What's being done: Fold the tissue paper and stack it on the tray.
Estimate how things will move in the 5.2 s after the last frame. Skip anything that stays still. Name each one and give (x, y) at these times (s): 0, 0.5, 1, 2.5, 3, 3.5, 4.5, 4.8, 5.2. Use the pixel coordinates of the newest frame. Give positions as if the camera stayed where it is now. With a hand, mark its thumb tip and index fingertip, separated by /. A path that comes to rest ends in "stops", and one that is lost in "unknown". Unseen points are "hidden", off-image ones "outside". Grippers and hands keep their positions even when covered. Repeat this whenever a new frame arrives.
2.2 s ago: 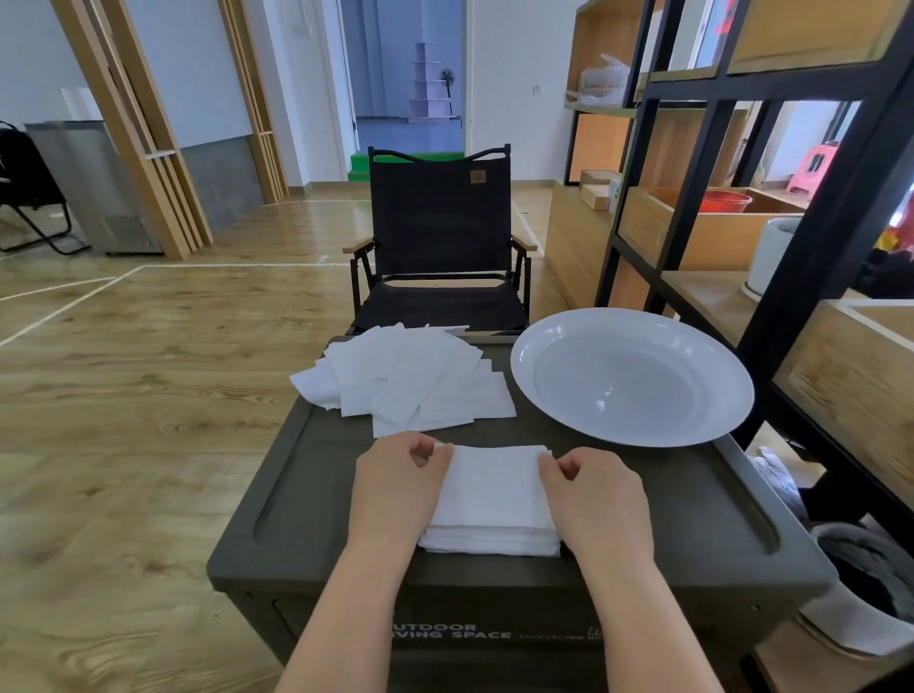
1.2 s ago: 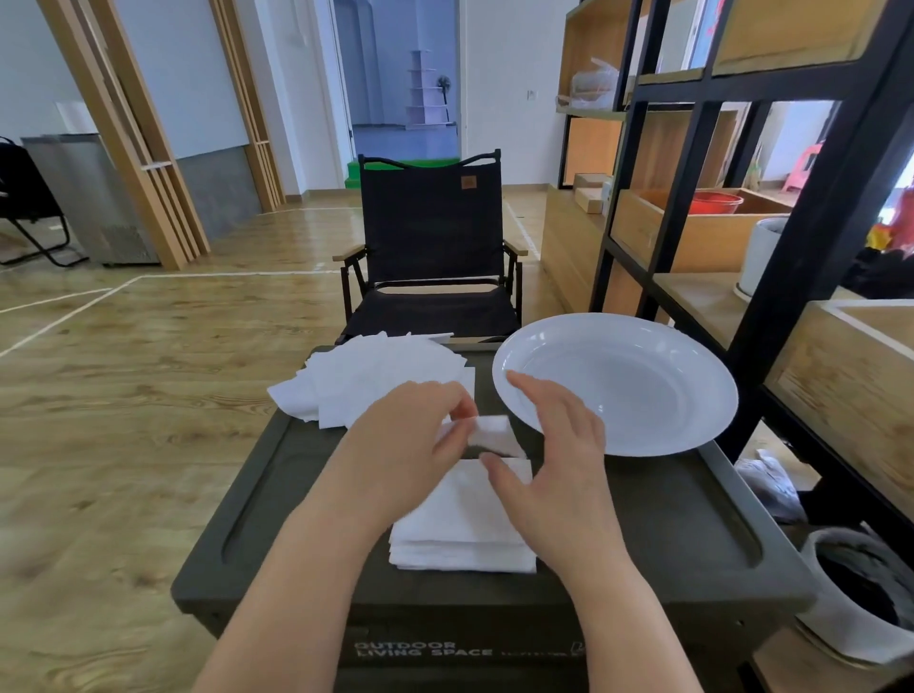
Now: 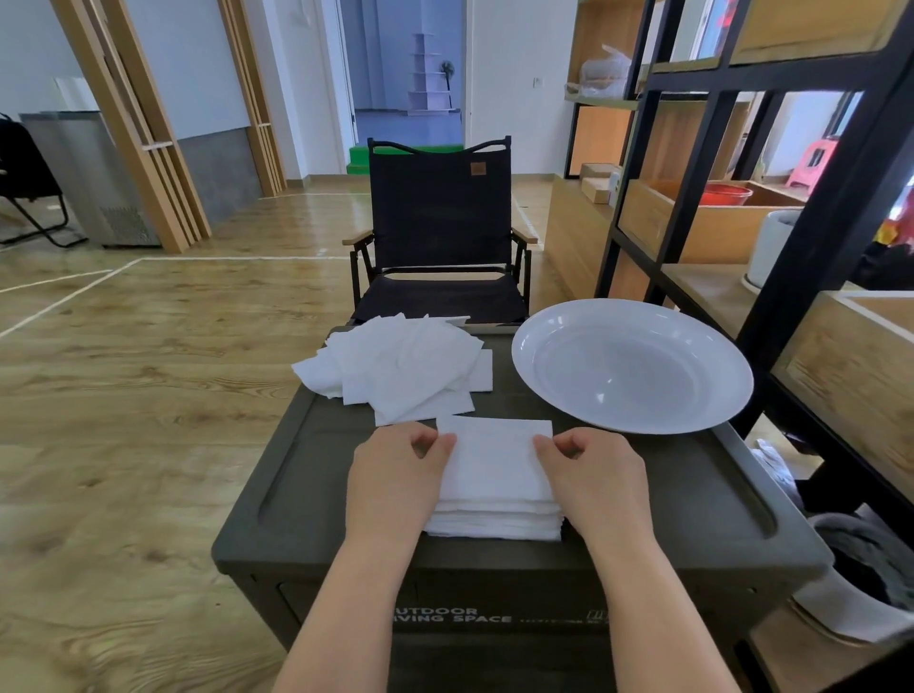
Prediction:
white folded tissue: (420, 369) (420, 369) (419, 366) (491, 453) (484, 460) (487, 467) hidden hidden hidden
white folded tissue: hidden hidden hidden (441, 353) (441, 353) (441, 353) (487, 439) (490, 439) (549, 439)
white folded tissue: hidden hidden hidden hidden hidden hidden (494, 436) (497, 433) (556, 432)
left hand: (445, 427)/(442, 440) (424, 407)/(406, 404) (414, 388)/(395, 382) (440, 439)/(436, 476) (442, 454)/(426, 484) (440, 368)/(427, 371) (452, 404)/(453, 391) (438, 391)/(451, 399) (444, 375)/(458, 387)
right hand: (539, 431)/(543, 450) (533, 446)/(552, 447) (536, 417)/(550, 422) (528, 420)/(546, 458) (527, 429)/(542, 443) (529, 416)/(551, 432) (531, 393)/(519, 411) (543, 393)/(522, 410) (598, 384)/(580, 380)

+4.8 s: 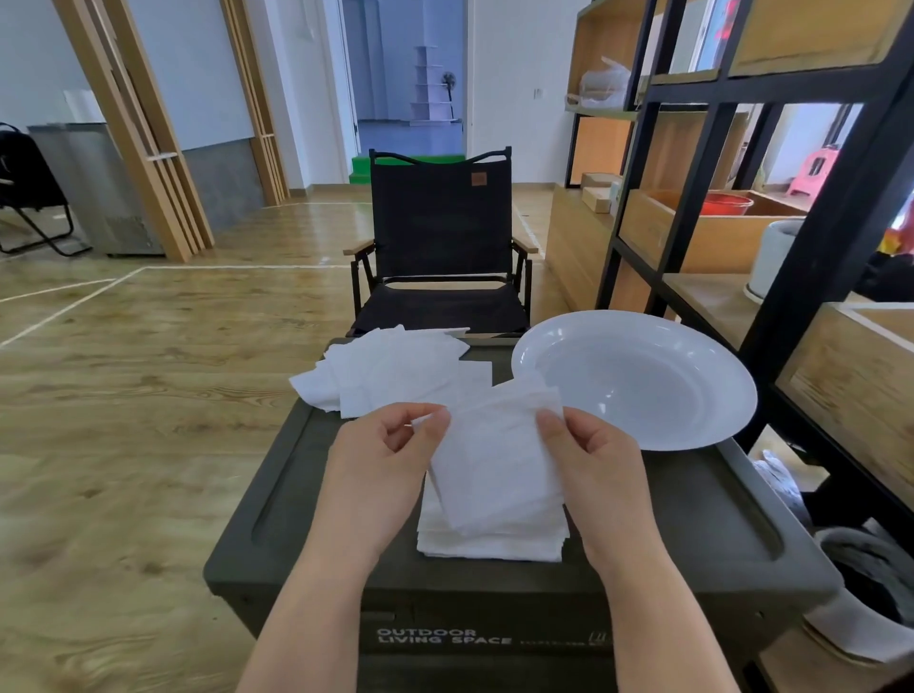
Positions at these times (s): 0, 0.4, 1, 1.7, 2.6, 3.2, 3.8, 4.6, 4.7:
white folded tissue: (488, 457) (549, 457) (510, 442) (500, 484) hidden hidden hidden hidden hidden
white folded tissue: (496, 451) (556, 450) (552, 445) (665, 413) (491, 448) (484, 487) (481, 483) hidden hidden
white folded tissue: hidden hidden hidden (411, 374) (411, 374) (411, 374) (414, 360) (498, 455) (499, 460)
left hand: (435, 408)/(448, 417) (441, 392)/(456, 403) (438, 396)/(461, 416) (443, 426)/(444, 430) (458, 426)/(436, 475) (430, 466)/(422, 469) (415, 377)/(412, 377) (448, 427)/(448, 456) (440, 428)/(450, 457)
right hand: (542, 410)/(521, 427) (599, 401)/(580, 397) (622, 397)/(605, 392) (733, 420)/(735, 408) (550, 420)/(536, 440) (528, 457)/(552, 448) (540, 423)/(560, 419) (519, 417)/(520, 445) (529, 418)/(533, 460)

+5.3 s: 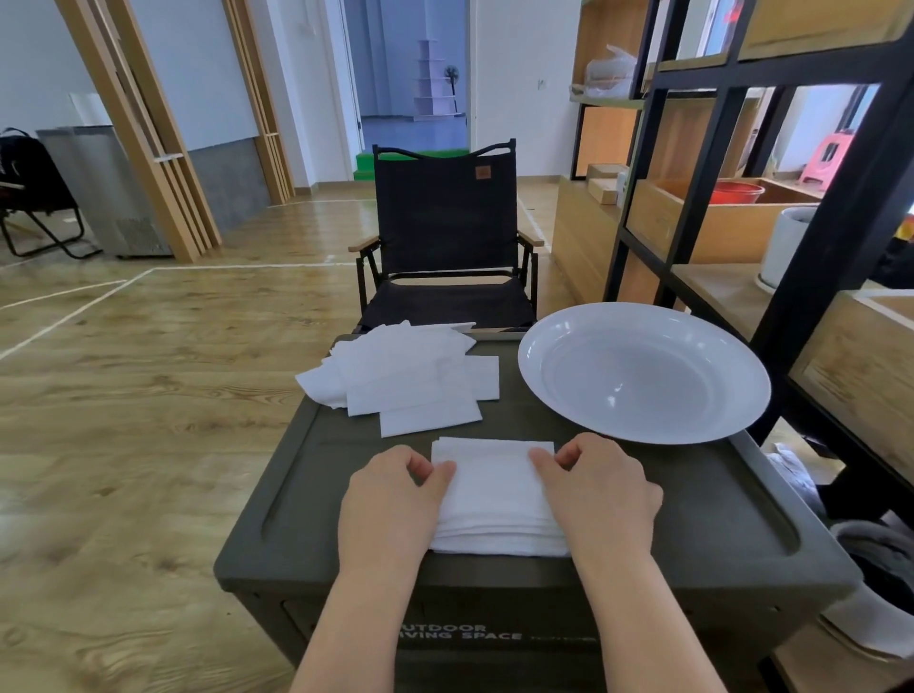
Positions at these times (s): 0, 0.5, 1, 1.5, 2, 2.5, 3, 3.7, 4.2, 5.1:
white folded tissue: (401, 384) (413, 378) (474, 416) (507, 422) (497, 470) (492, 474) (492, 474) hidden hidden hidden
white folded tissue: (430, 410) (430, 410) (430, 410) (430, 410) (430, 410) (430, 410) (454, 400) (498, 442) (494, 467) (495, 468)
left hand: (446, 452)/(433, 476) (416, 391)/(412, 380) (455, 414)/(452, 415) (455, 396)/(473, 408) (443, 437)/(441, 461) (399, 423)/(390, 402) (404, 402)/(409, 406) (438, 416)/(441, 431) (438, 438)/(436, 451) (471, 381)/(468, 379)
right hand: (543, 436)/(557, 461) (558, 400)/(567, 413) (483, 441)/(492, 377) (536, 405)/(525, 412) (542, 441)/(553, 470) (543, 431)/(565, 442) (518, 427)/(546, 371) (545, 426)/(548, 460) (540, 451)/(554, 476) (538, 426)/(561, 431)

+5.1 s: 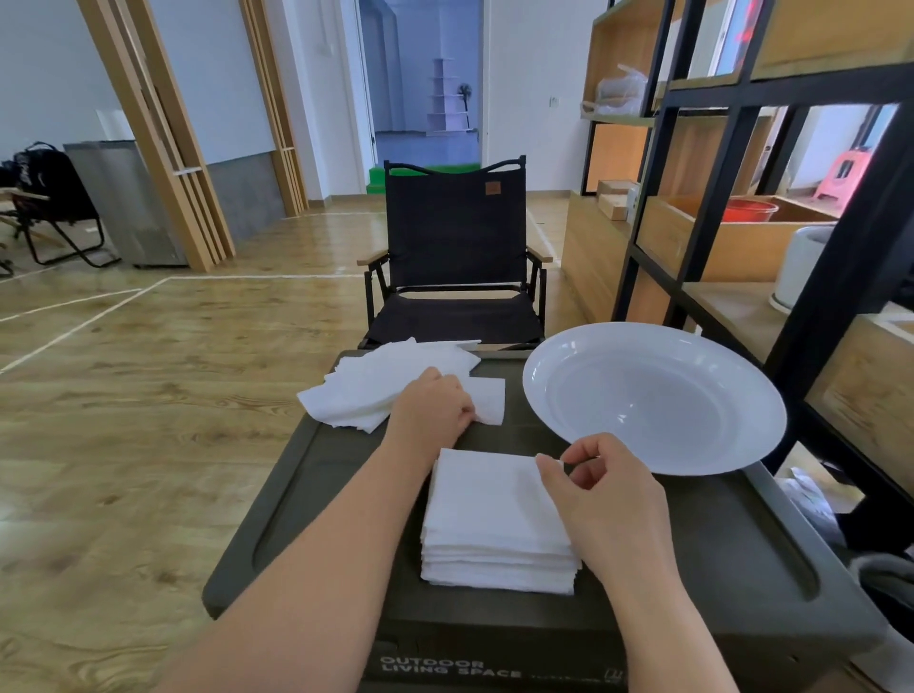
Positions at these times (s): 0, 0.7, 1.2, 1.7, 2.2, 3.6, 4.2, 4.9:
white folded tissue: (473, 399) (511, 489) (492, 509) (469, 510) (450, 476) hidden hidden hidden
white folded tissue: hidden hidden hidden hidden hidden (463, 441) (459, 459) (455, 472)
left hand: (474, 402)/(470, 399) (452, 437)/(460, 463) (446, 458)/(439, 478) (428, 466)/(422, 494) (412, 443)/(406, 482) (407, 411)/(428, 417) (409, 441)/(412, 455) (314, 401)/(300, 415)
right hand: (541, 453)/(565, 459) (549, 433)/(556, 477) (547, 459)/(558, 488) (535, 469)/(539, 489) (513, 458)/(520, 440) (496, 420)/(524, 384) (507, 449)/(525, 405) (520, 444)/(537, 410)

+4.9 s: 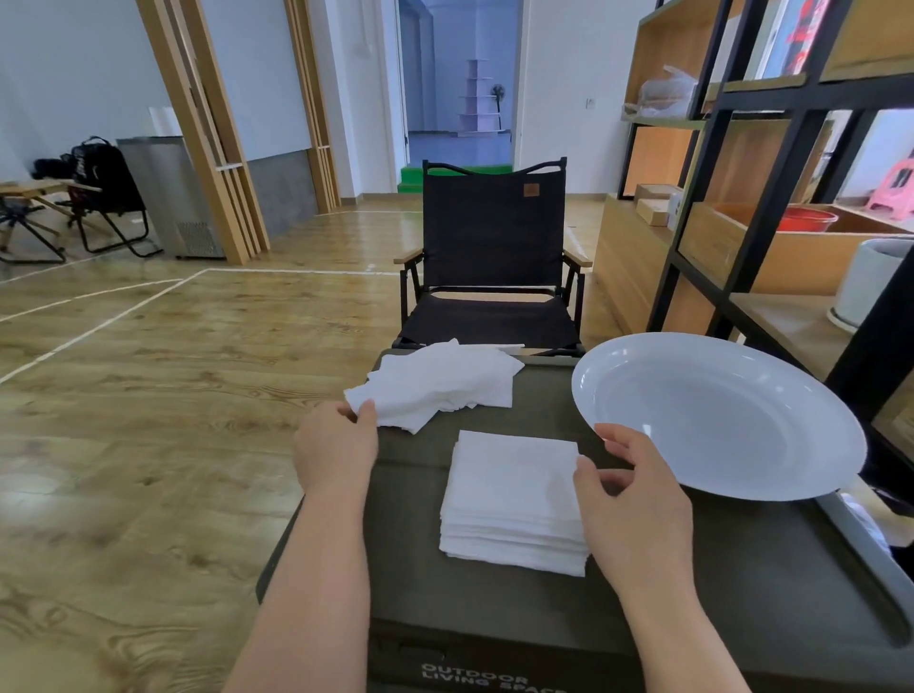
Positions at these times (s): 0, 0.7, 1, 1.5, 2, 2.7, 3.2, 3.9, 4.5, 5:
white folded tissue: (397, 391) (476, 420) (502, 448) (525, 475) (542, 465) (548, 467) (516, 475) (504, 487) stops
white folded tissue: hidden hidden hidden hidden hidden hidden (417, 380) (417, 380) (422, 376) (504, 415)
white folded tissue: hidden hidden hidden hidden hidden hidden (421, 375) (421, 375) (428, 373) (508, 417)
left hand: (362, 400)/(346, 413) (468, 396)/(481, 393) (485, 369)/(506, 335) (434, 353)/(515, 382) (509, 423)/(504, 375) (507, 403)/(504, 405) (460, 427)/(464, 443) (418, 416)/(387, 418) (378, 390)/(385, 394) (453, 381)/(477, 369)
right hand: (577, 458)/(597, 422) (527, 443)/(538, 391) (553, 429)/(503, 423) (568, 432)/(539, 413) (588, 422)/(590, 422) (577, 429)/(569, 421) (569, 433)/(569, 445) (573, 456)/(584, 467) (572, 433)/(572, 433) (550, 419)/(534, 408)

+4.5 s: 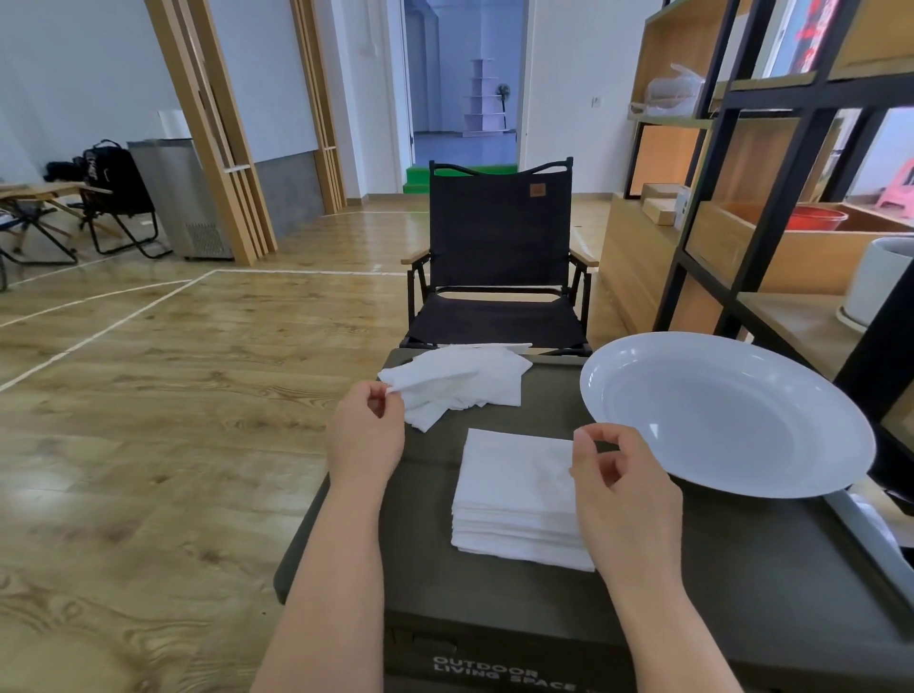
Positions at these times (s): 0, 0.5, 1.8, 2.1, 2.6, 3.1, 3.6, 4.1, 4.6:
white folded tissue: (433, 374) (516, 411) (549, 461) (549, 466) (453, 430) (361, 462) stops
white folded tissue: (438, 372) (519, 414) (553, 447) (559, 459) (577, 459) (576, 461) (584, 458) (553, 403) (522, 465)
left hand: (389, 388)/(397, 392) (466, 379)/(490, 367) (503, 405)/(508, 409) (493, 406)/(512, 409) (376, 379)/(395, 384) (472, 405)/(455, 374) (520, 419)/(527, 418) (500, 401)/(511, 402) (471, 458)/(465, 476)
right hand: (581, 430)/(581, 430) (560, 416)/(544, 405) (616, 418)/(659, 357) (627, 415)/(667, 365) (650, 416)/(683, 379) (632, 409)/(668, 362) (647, 411)/(673, 354) (600, 406)/(597, 392) (570, 460)/(594, 426)

